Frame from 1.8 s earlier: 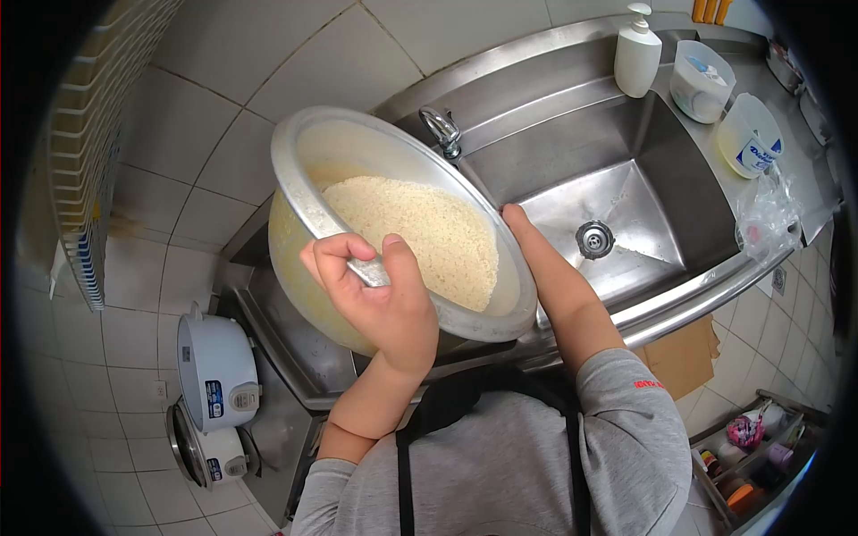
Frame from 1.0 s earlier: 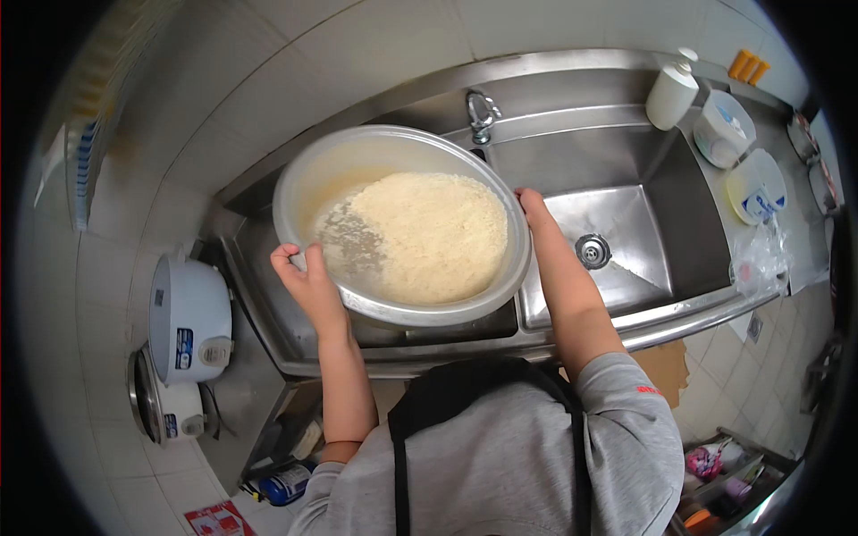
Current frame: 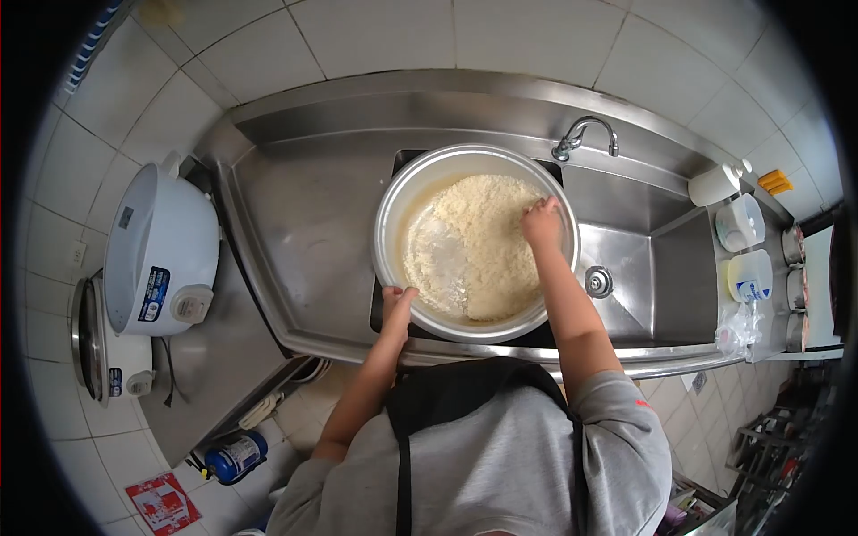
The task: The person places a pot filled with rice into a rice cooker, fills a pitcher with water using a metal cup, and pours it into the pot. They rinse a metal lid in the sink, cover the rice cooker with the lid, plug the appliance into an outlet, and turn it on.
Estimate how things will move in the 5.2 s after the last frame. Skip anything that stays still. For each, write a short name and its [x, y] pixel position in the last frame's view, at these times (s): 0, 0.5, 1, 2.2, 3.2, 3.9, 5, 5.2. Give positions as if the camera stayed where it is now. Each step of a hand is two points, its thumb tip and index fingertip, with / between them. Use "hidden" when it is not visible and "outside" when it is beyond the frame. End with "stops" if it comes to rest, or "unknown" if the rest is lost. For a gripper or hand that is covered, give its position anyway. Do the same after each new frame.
left hand: [413, 289]/[403, 289] [418, 297]/[408, 296] [414, 306]/[405, 298] [418, 305]/[409, 294] [419, 305]/[411, 296] [411, 303]/[390, 289] [379, 284]/[393, 293] [361, 268]/[373, 265]
right hand: [524, 211]/[541, 202] [455, 251]/[467, 247] [450, 220]/[451, 209] [486, 223]/[487, 218] [480, 228]/[484, 223] [517, 281]/[522, 285] [568, 204]/[569, 214] [582, 204]/[569, 215]

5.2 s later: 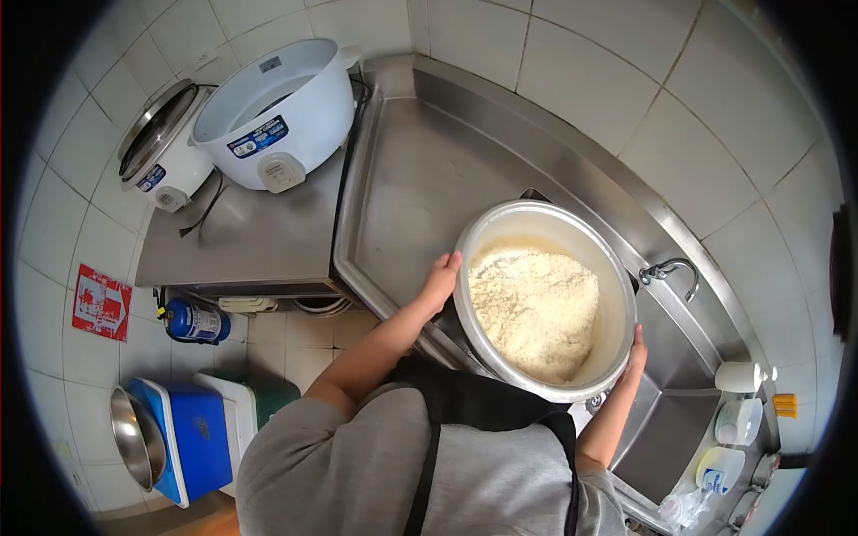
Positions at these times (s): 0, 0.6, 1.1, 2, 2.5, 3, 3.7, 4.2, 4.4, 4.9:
large metal pot of rice: [544, 300] [348, 279] [197, 73] [246, 90] [257, 82] stops
left hand: [456, 254]/[463, 259] [171, 181]/[193, 184] [107, 100]/[123, 89] [174, 114]/[190, 123] [173, 113]/[174, 127] [152, 74]/[148, 61] outside/[576, 529] outside/[459, 534] outside [249, 471]/[256, 411]
right hand: [641, 326]/[624, 329] [695, 382]/[704, 317] outside [337, 37]/[346, 41] [330, 27]/[349, 31] [530, 55]/[583, 40] [716, 434]/[727, 416] unknown

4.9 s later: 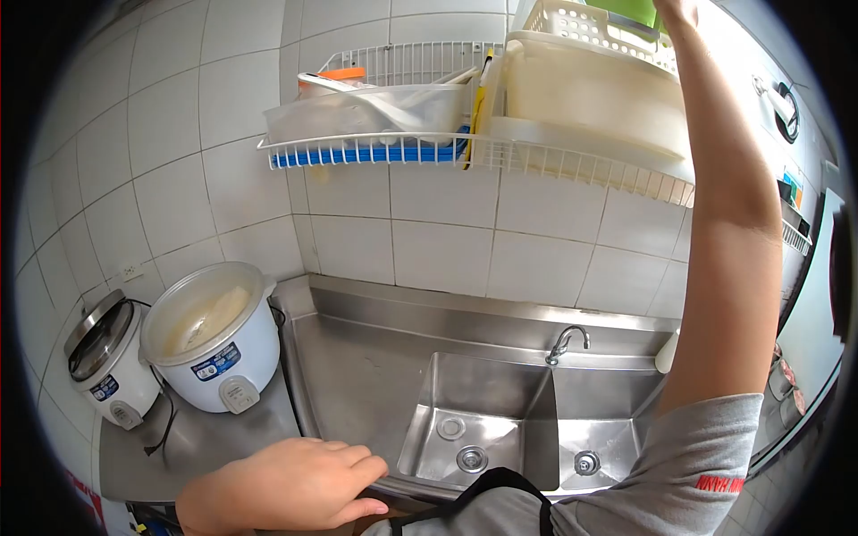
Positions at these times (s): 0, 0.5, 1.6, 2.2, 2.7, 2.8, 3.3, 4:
green plastic pitcher: [625, 13] [819, 165] [457, 412] [457, 435] [457, 456] stops
white perforated plastic basket: [597, 29] [597, 29] [597, 29] hidden hidden hidden [827, 354] [718, 432]
left hand: [386, 509]/[372, 478] [516, 343]/[509, 311] [429, 408]/[432, 403] unknown

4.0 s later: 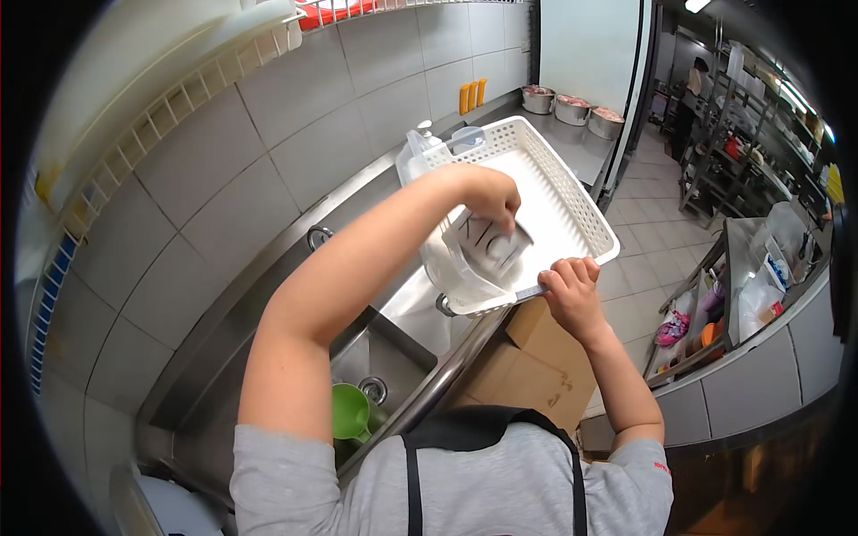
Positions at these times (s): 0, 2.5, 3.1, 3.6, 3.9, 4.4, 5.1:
metal cup marked ICE: [491, 241] [281, 422] [286, 425] [293, 434] [309, 391] [342, 301] [370, 261]
left hand: [509, 221]/[503, 211] [267, 427]/[270, 427] [275, 441]/[281, 441] [284, 451]/[291, 453] [295, 402]/[298, 404] [347, 300]/[345, 300] [338, 385]/[333, 380]
right hand: [545, 289]/[546, 280] outside [340, 243]/[322, 237] [352, 255]/[346, 249] [374, 280]/[372, 284] [354, 270]/[356, 299] [375, 252]/[380, 255]

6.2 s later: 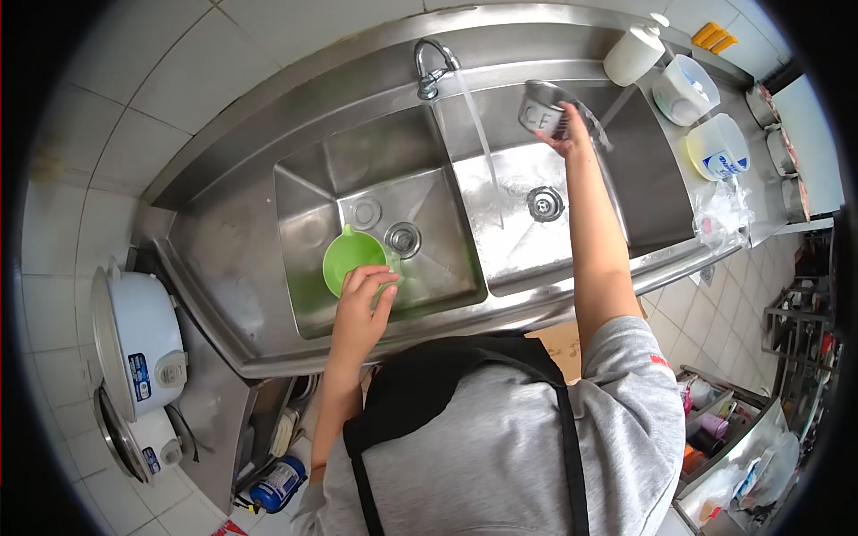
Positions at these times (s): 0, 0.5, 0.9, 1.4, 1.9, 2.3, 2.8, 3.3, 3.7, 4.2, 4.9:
metal cup marked ICE: [547, 110] [490, 139] [506, 160] [514, 142] [505, 114] [499, 114] [491, 134] [492, 132] [486, 133] [474, 129] [477, 132]
left hand: [392, 289]/[393, 280] [384, 310]/[386, 301] [473, 285]/[474, 278] [632, 264]/[625, 255] [666, 257]/[655, 260] [660, 250]/[634, 256] [650, 324]/[625, 338] [418, 472]/[418, 471] [283, 446]/[265, 432] [222, 390]/[218, 404] [212, 391]/[217, 400]
right hand: [562, 103]/[553, 107] [503, 129]/[501, 129] [520, 176]/[507, 137] [525, 132]/[514, 129] [517, 99]/[497, 104] [515, 103]/[498, 106] [511, 132]/[507, 126] [506, 133]/[500, 133] [495, 135]/[488, 133] [485, 133]/[484, 131] [486, 140]/[493, 135]

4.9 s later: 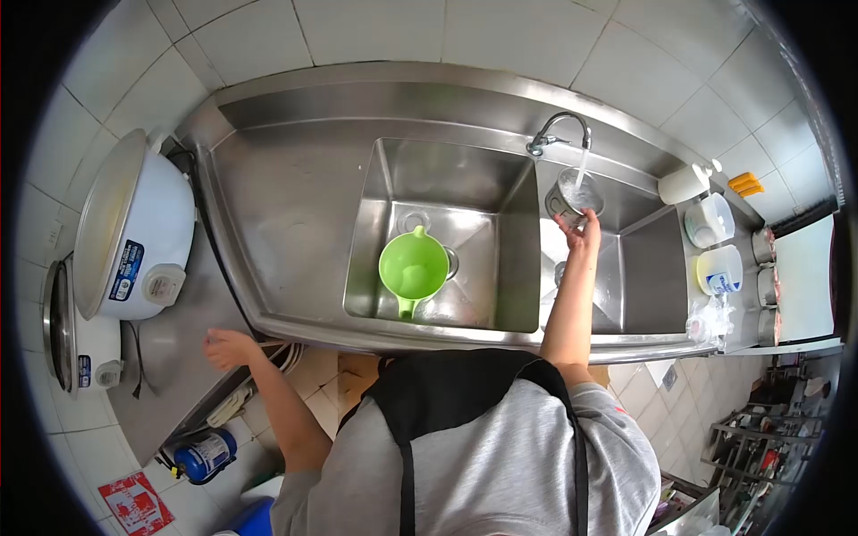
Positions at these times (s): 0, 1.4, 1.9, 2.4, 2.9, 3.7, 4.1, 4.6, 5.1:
metal cup marked ICE: [574, 200] [539, 162] [531, 192] [471, 235] [448, 223] [542, 197] stops
right hand: [581, 209]/[581, 207] [545, 172]/[559, 170] [541, 207]/[549, 200] [489, 247]/[495, 224] [457, 250]/[449, 214] [551, 207]/[562, 201] [557, 215]/[562, 209] stops

